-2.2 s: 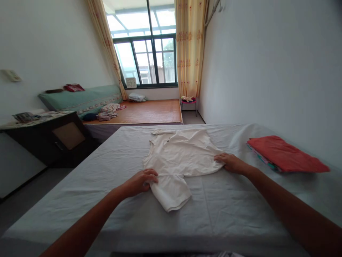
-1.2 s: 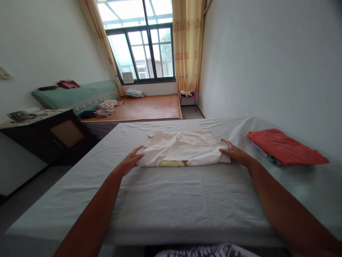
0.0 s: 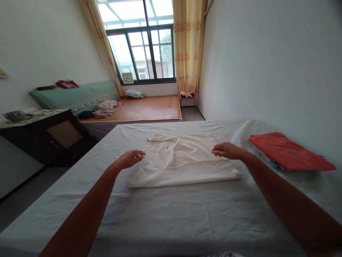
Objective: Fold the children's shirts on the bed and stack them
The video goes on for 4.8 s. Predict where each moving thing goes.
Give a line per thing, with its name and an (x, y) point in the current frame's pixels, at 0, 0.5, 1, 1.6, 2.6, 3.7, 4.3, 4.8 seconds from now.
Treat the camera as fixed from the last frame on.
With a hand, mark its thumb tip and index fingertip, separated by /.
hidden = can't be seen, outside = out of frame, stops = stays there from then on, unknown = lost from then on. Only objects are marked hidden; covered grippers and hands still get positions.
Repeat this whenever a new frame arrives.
left hand: (144, 158)/(145, 156) (151, 141)/(154, 138) (159, 117)/(159, 116) (152, 162)/(154, 161) (149, 155)/(150, 149) (157, 169)/(156, 169) stops
right hand: (215, 152)/(214, 154) (205, 137)/(203, 132) (208, 133)/(208, 133) (223, 143)/(218, 145) (215, 155)/(216, 155) (217, 149)/(222, 151) (215, 149)/(223, 151) (204, 144)/(204, 144)

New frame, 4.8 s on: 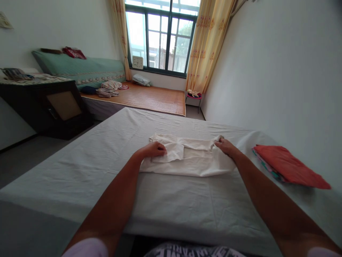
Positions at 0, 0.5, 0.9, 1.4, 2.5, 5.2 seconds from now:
white T-shirt with cartoon print: (187, 156) (168, 157) (168, 153) (170, 154) (193, 149) hidden
left hand: (166, 154)/(165, 155) (158, 133)/(162, 141) (155, 147)/(157, 136) (166, 149)/(166, 142) (157, 139)/(158, 139) (158, 145)/(159, 142)
right hand: (214, 143)/(212, 143) (163, 132)/(164, 134) (187, 139)/(187, 139) (184, 153)/(182, 147) (203, 142)/(201, 139) unknown

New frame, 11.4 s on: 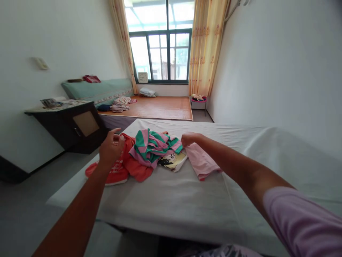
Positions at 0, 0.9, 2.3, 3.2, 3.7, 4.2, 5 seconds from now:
white T-shirt with cartoon print: (174, 161) (165, 157) (143, 172) stops
red shirt with white lettering: (122, 166) (101, 166) (94, 168) stops
green and pink striped shirt: (152, 146) (147, 144) (124, 143) (126, 143) (121, 146) stops
light pink shirt: (203, 161) (203, 161) (203, 161) (202, 163) (164, 133) (159, 137) (149, 146)
left hand: (125, 138)/(124, 133) (132, 144)/(132, 146) (132, 146)/(131, 148) (132, 145)/(132, 148) (124, 144)/(125, 142) (108, 148)/(111, 146) (131, 145)/(133, 140)

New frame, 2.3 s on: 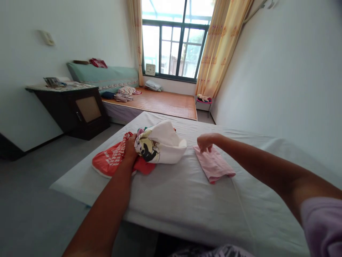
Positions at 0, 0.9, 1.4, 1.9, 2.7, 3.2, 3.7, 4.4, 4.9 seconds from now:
white T-shirt with cartoon print: (160, 143) (160, 143) (160, 143) (160, 143) (160, 143) (160, 143) (161, 173) hidden hidden
red shirt with white lettering: (113, 158) (113, 158) (113, 158) (113, 158) (113, 158) (113, 158) (138, 152) (132, 144) (129, 144)
green and pink striped shirt: (141, 134) (148, 135) (156, 137) (156, 137) (156, 137) (156, 137) (160, 120) (169, 148) (169, 148)
light pink shirt: (215, 165) (215, 165) (181, 129) (176, 133) (165, 141) (163, 126) (159, 136) (189, 142) (189, 142)
orange T-shirt with Mickey print: (181, 129) (181, 129) (181, 129) (181, 129) (181, 129) (181, 129) (181, 129) (181, 129) (167, 133)
left hand: (142, 138)/(142, 140) (143, 137)/(142, 140) (137, 135)/(137, 133) (121, 137)/(123, 135) (144, 137)/(147, 132) (126, 124)/(122, 124) (154, 130)/(150, 121) (124, 144)/(123, 143) (144, 166)/(141, 166)
right hand: (201, 152)/(202, 150) (207, 155)/(204, 155) (195, 106)/(195, 108) unknown

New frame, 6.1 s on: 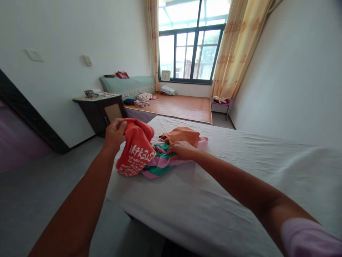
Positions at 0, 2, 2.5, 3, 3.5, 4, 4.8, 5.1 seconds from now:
white T-shirt with cartoon print: hidden (177, 149) (170, 153) stops
red shirt with white lettering: (136, 148) (137, 163) (141, 163) stops
green and pink striped shirt: (160, 161) (154, 146) (159, 146) stops
light pink shirt: (201, 146) (184, 136) (191, 141) stops
orange T-shirt with Mickey print: (182, 136) hidden (248, 161) (244, 154) (232, 150) (229, 154) (237, 173) (245, 174)
left hand: (126, 122)/(126, 122) (179, 139)/(174, 134) (222, 159)/(223, 156) (201, 137)/(200, 136) (203, 135)/(205, 131) (210, 165)/(214, 164) (205, 155)/(203, 147) (205, 150)/(204, 145)

